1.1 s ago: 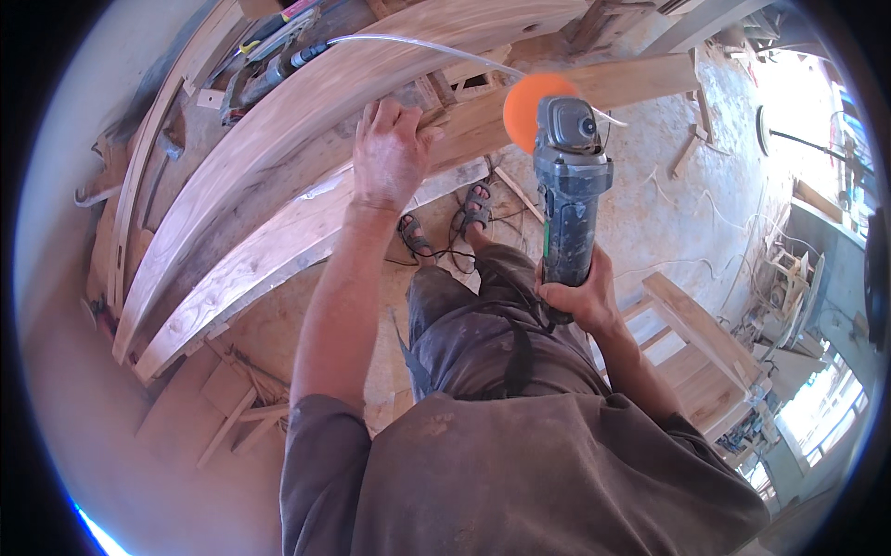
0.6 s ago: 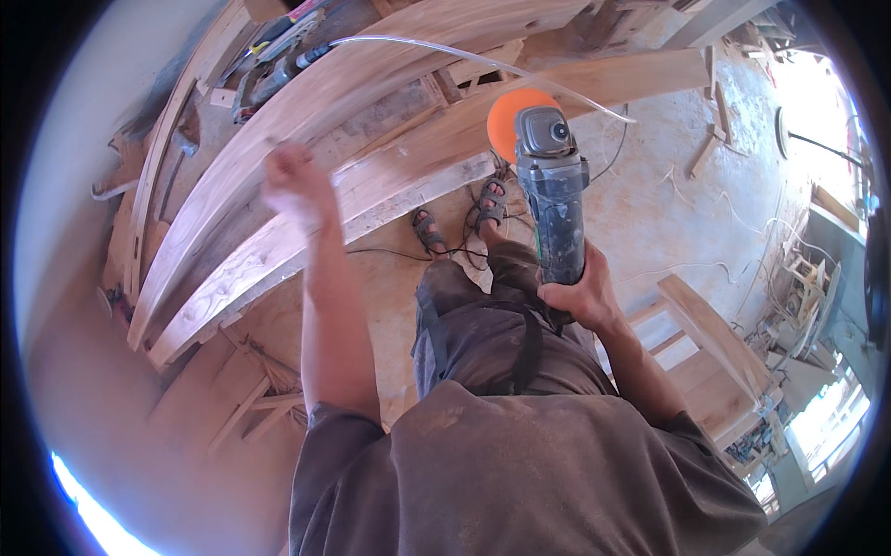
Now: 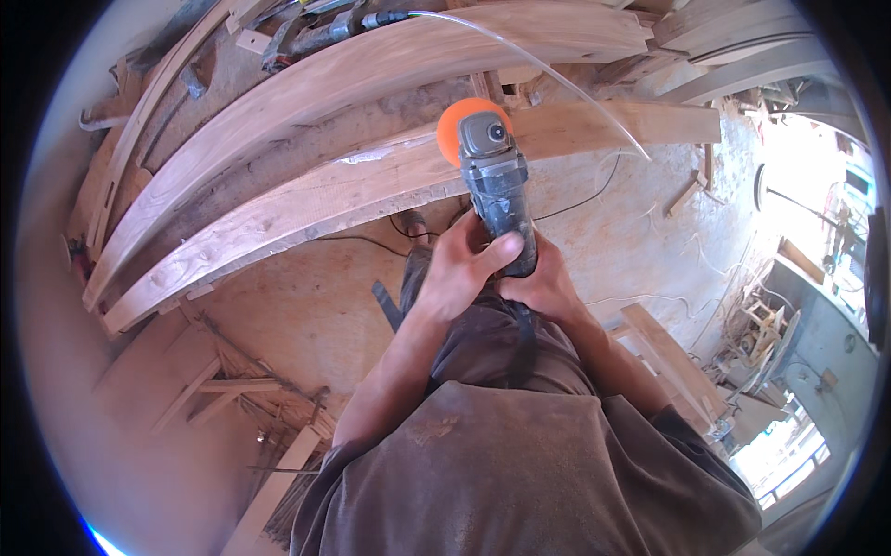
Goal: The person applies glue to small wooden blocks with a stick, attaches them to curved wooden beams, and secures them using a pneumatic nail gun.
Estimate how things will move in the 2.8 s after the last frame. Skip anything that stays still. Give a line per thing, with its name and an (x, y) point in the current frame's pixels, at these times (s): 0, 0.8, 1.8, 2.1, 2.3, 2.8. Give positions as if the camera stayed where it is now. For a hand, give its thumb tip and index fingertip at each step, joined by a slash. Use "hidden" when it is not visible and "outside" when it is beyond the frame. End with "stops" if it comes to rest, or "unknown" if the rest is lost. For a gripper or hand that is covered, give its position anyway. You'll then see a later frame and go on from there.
angle grinder with orange disc: (493, 172) (478, 177) (457, 181) (458, 175) (482, 167) (479, 168)
left hand: (509, 235)/(495, 213) (523, 213)/(521, 214) (509, 208)/(508, 209) (507, 202)/(508, 207) (521, 203)/(518, 204) (523, 202)/(519, 205)
right hand: (502, 278)/(504, 239) (493, 282)/(501, 242) (477, 284)/(490, 236) (479, 279)/(488, 230) (487, 277)/(494, 227) (486, 278)/(494, 224)

